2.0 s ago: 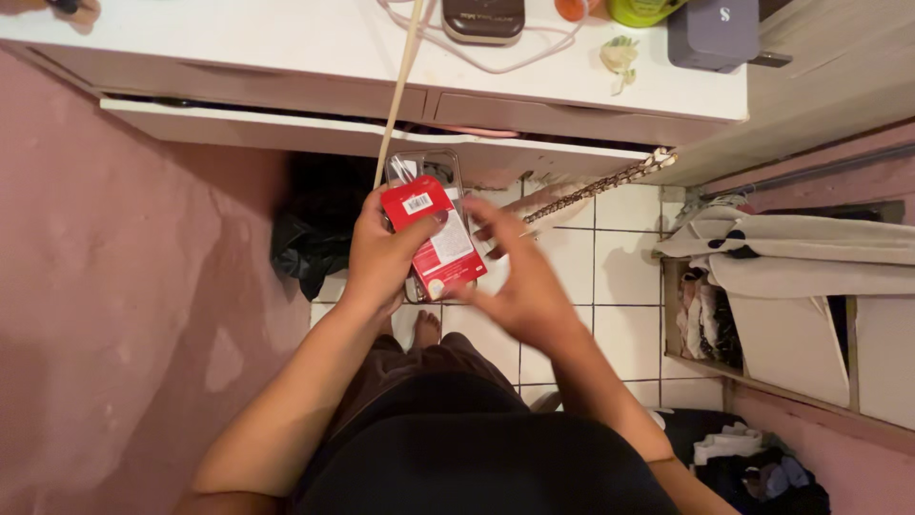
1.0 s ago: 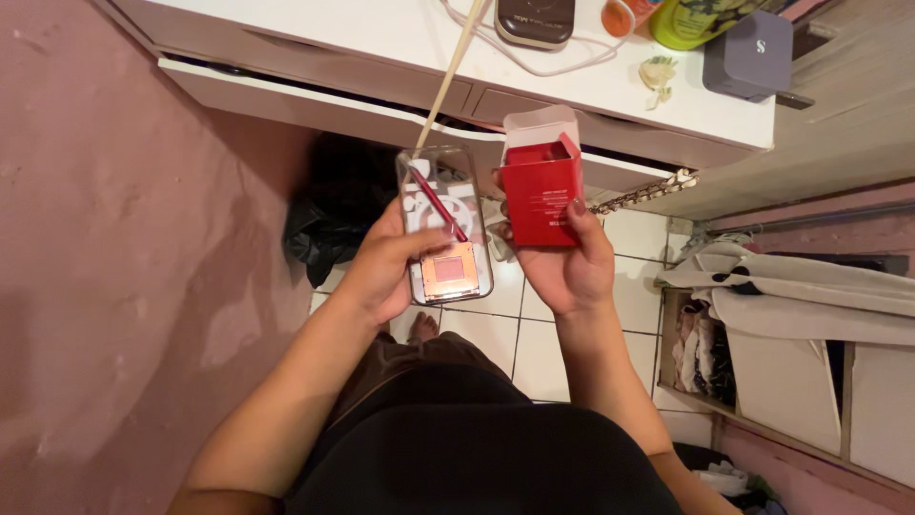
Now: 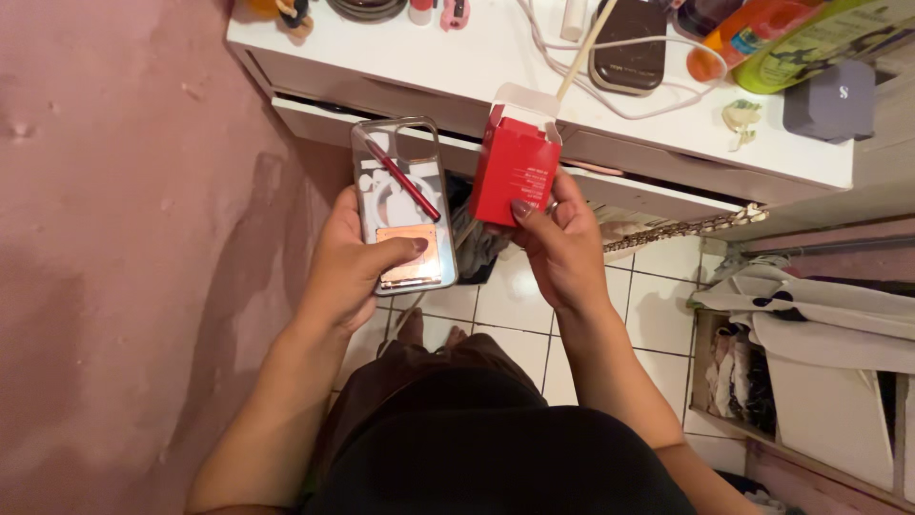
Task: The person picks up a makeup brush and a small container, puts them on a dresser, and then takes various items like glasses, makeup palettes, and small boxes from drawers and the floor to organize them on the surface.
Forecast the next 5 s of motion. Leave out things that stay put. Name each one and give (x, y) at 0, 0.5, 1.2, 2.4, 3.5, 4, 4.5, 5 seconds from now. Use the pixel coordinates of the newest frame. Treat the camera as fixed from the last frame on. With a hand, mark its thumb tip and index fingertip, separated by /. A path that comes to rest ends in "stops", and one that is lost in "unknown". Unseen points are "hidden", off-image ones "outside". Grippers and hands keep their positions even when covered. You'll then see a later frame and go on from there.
red cosmetics box: (516, 169) (503, 90) (502, 24) (489, 31) stops
clear phone case with stickers: (405, 205) (414, 190) (423, 188) (466, 225) (401, 213) (410, 210) (422, 206) (435, 197)
slim red makeup brush: (403, 179) (412, 155) (423, 147) (457, 176) (369, 44) (540, 8) (535, 13) (528, 6)
small rose-gold makeup palette: (409, 255) (413, 243) (418, 241) (465, 277) (403, 254) (410, 250) (422, 246) (434, 237)
left hand: (417, 246)/(396, 186) (423, 233)/(406, 169) (428, 233)/(417, 167) (453, 269)/(461, 201) (393, 248)/(389, 192) (399, 244)/(399, 191) (410, 237)/(412, 185) (421, 229)/(432, 170)
right hand: (521, 201)/(519, 155) (492, 141)/(516, 83) (486, 89)/(511, 16) (472, 213)/(490, 207) (417, 75)/(400, 42) (564, 47)/(565, 28) (537, 69)/(544, 35) (530, 93)/(532, 63)

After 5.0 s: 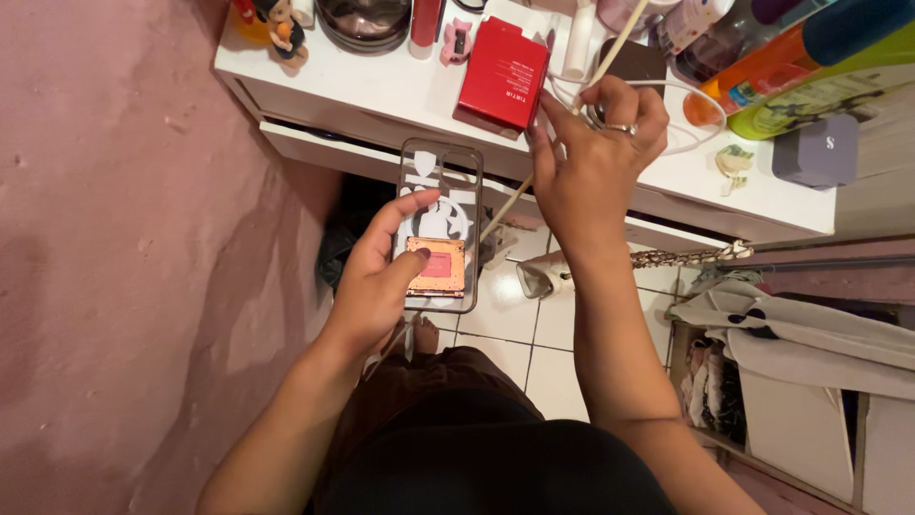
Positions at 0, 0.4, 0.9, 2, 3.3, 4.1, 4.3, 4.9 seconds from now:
red cosmetics box: (503, 74) (502, 72) (478, 74) stops
clear phone case with stickers: (439, 226) (438, 233) (441, 229) (433, 238) (396, 226) (323, 184) (323, 177) (327, 172)
small rose-gold makeup palette: (436, 266) (435, 271) (443, 275) (517, 83) (445, 137) (315, 9) (315, 9) outside
left hand: (424, 258)/(436, 199) (424, 263)/(436, 206) (430, 268)/(393, 176) (407, 251)/(400, 186) (370, 247)/(349, 173) (292, 205)/(270, 126) (289, 198)/(270, 119) (291, 191)/(274, 115)
right hand: (536, 128)/(540, 100) (508, 130)/(528, 93) (510, 141)/(532, 102) (527, 113)/(536, 78) (424, 174)/(452, 123) (305, 48)/outside (308, 43)/outside (326, 22)/outside

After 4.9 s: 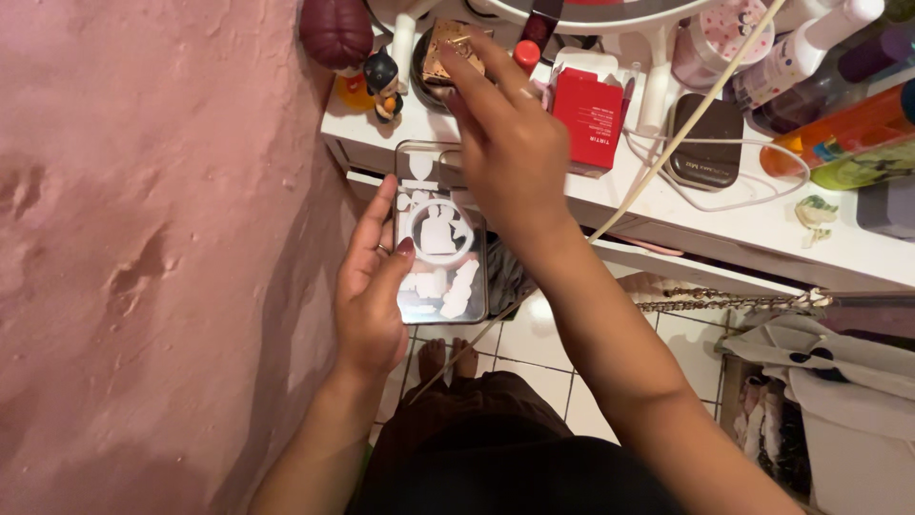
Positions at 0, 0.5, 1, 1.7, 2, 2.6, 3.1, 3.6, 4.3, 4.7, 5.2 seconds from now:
clear phone case with stickers: (440, 233) (489, 268) (581, 315) (636, 309) (625, 318) (605, 367) (616, 356) (646, 348) (747, 336) (749, 326) (754, 315)
wide white drawer: (593, 250) (593, 250) (593, 250) (555, 249) (546, 260) (521, 269) (510, 268) stops
left hand: (410, 252)/(394, 179) (488, 307)/(449, 230) (488, 253)/(445, 234) (561, 236)/(512, 224) (553, 248)/(531, 244) (541, 266)/(504, 255) (568, 343)/(530, 303) (687, 376)/(685, 352) (783, 425)/(783, 349) (780, 400)/(772, 337) (777, 367)/(789, 326)
right hand: (459, 102)/(450, 53) (501, 317)/(520, 241) (605, 296)/(588, 285) (667, 286)/(635, 281) (669, 294)/(630, 286) (631, 336)/(585, 336) (665, 359)/(648, 345) (689, 415)/(684, 371) (777, 381)/(794, 337) (772, 391)/(805, 330) (802, 371)/(814, 328)

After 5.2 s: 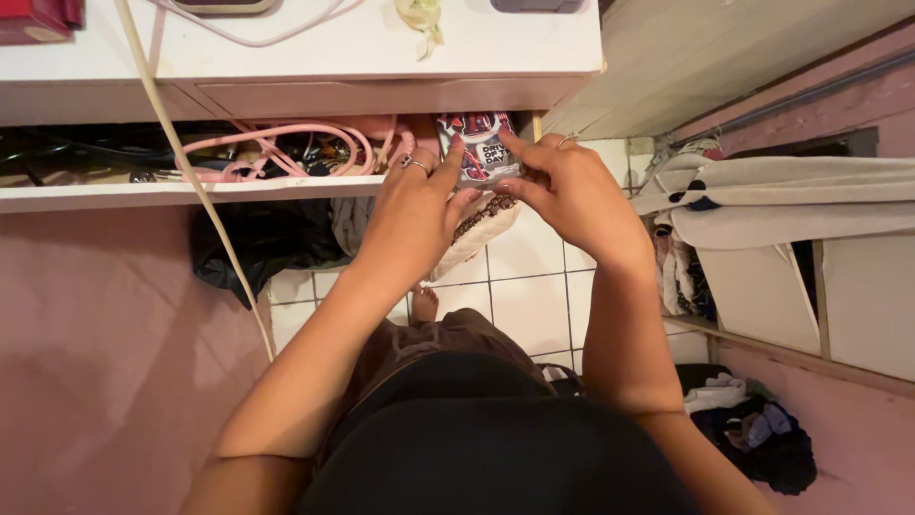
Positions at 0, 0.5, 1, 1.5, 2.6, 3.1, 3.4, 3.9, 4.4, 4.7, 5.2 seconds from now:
clear phone case with stickers: (476, 143) (467, 137) (452, 142) (452, 142) hidden hidden hidden hidden hidden hidden hidden
wide white drawer: (214, 192) (214, 192) (214, 192) (219, 186) (235, 156) (252, 165) stops
left hand: (472, 193)/(461, 137) (460, 161)/(446, 159) (343, 218)/(323, 198) (199, 205)/outside (178, 157)/outside (222, 251)/(83, 210) (280, 281)/(205, 240) (452, 305)/(440, 276) (554, 351)/(543, 334) (576, 315)/(561, 300) (588, 218)/(570, 216)
right hand: (501, 188)/(501, 131) (482, 166)/(487, 158) (374, 227)/(393, 221) (293, 234)/(333, 182) (287, 151)/(342, 148) (339, 196)/(350, 190) (326, 271)/(327, 264) (464, 309)/(461, 305) (569, 365)/(562, 364) (603, 330)/(597, 325) (615, 230)/(609, 229)

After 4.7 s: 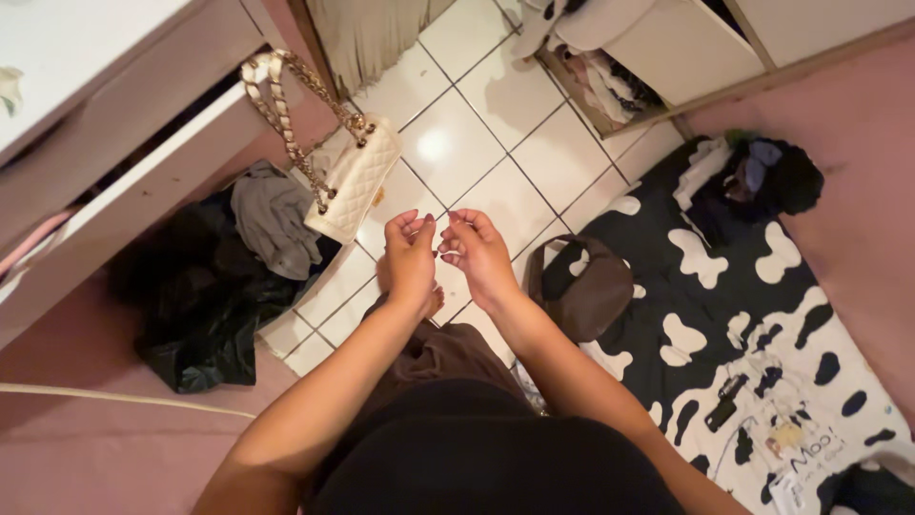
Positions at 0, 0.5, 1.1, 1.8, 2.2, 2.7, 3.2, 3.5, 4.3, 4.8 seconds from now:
soft tissue pack: hidden hidden hidden (319, 176) (319, 176) (319, 176) (330, 177) (353, 180) (388, 212) (378, 183)
left hand: (430, 220)/(416, 213) (392, 119)/(383, 127) (416, 95)/(406, 102) (375, 173)/(372, 177) (351, 176)/(352, 178) (335, 181)/(337, 195) (321, 181)/(325, 188) (347, 199)/(343, 199) (381, 235)/(375, 238) (368, 223)/(348, 221)
right hand: (455, 221)/(452, 218) (414, 116)/(413, 119) (432, 76)/(429, 72) (383, 151)/(383, 149) (355, 159)/(357, 157) (339, 169)/(340, 168) (348, 164)/(350, 163) (350, 153)/(360, 145) (398, 185)/(390, 183) (397, 143)/(367, 117)

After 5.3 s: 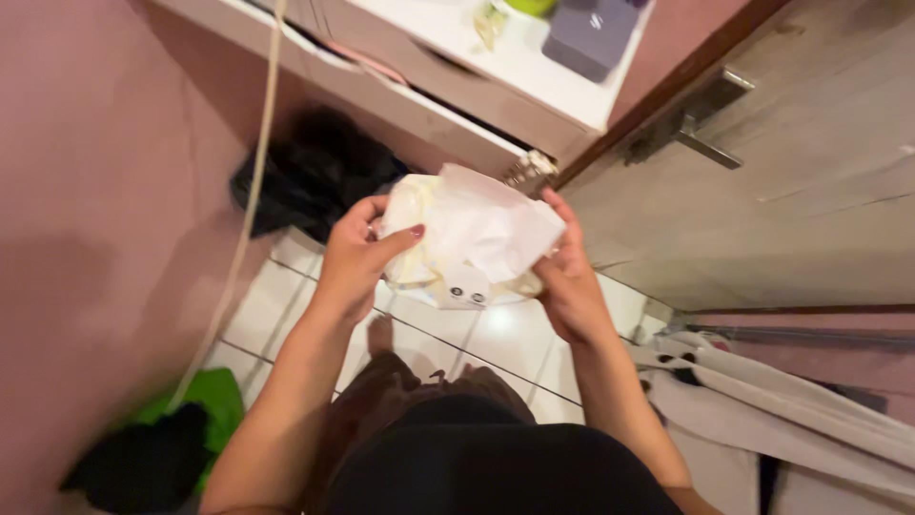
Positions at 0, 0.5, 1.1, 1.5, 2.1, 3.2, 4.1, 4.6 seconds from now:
soft tissue pack: (465, 243) (509, 100) (637, 7) outside (636, 49) outside outside outside
left hand: (419, 232)/(412, 208) (466, 152)/(459, 98) (557, 121)/(544, 30) (560, 116)/(538, 36) (498, 44)/(498, 14) outside outside outside
right hand: (523, 251)/(546, 187) (617, 189)/(638, 158) (718, 59)/(731, 33) (674, 40)/(677, 21) (730, 95)/(716, 64) outside outside outside

